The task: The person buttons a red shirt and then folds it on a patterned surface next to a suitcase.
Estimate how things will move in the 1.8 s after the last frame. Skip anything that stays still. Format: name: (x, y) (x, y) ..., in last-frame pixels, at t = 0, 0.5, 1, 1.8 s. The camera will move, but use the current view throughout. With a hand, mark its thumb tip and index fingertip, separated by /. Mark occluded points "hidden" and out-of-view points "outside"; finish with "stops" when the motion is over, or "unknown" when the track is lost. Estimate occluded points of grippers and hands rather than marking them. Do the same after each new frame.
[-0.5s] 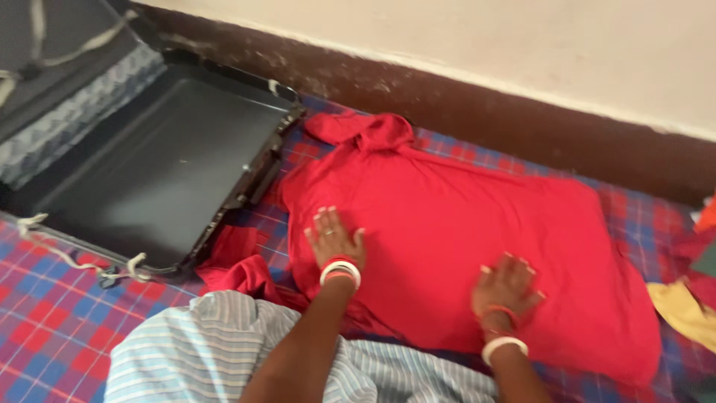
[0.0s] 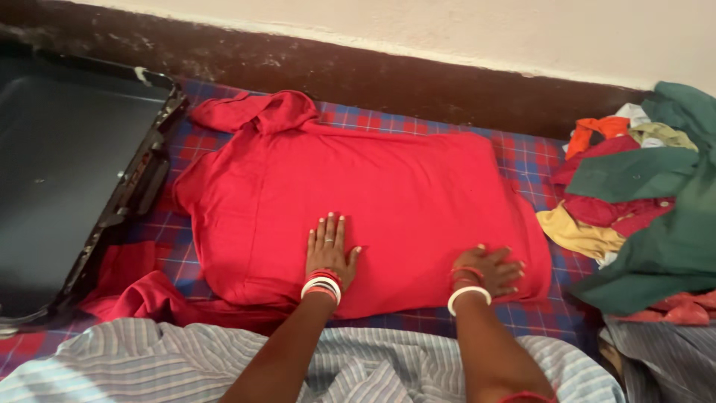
red shirt: (352, 218) (352, 218) (352, 218) (353, 202)
left hand: (358, 246)/(338, 215) (370, 247)/(364, 208) (435, 198)/(429, 173) (441, 208)/(434, 190)
right hand: (477, 241)/(505, 243) (446, 218)/(465, 206) (456, 195)/(465, 184) (434, 195)/(442, 171)

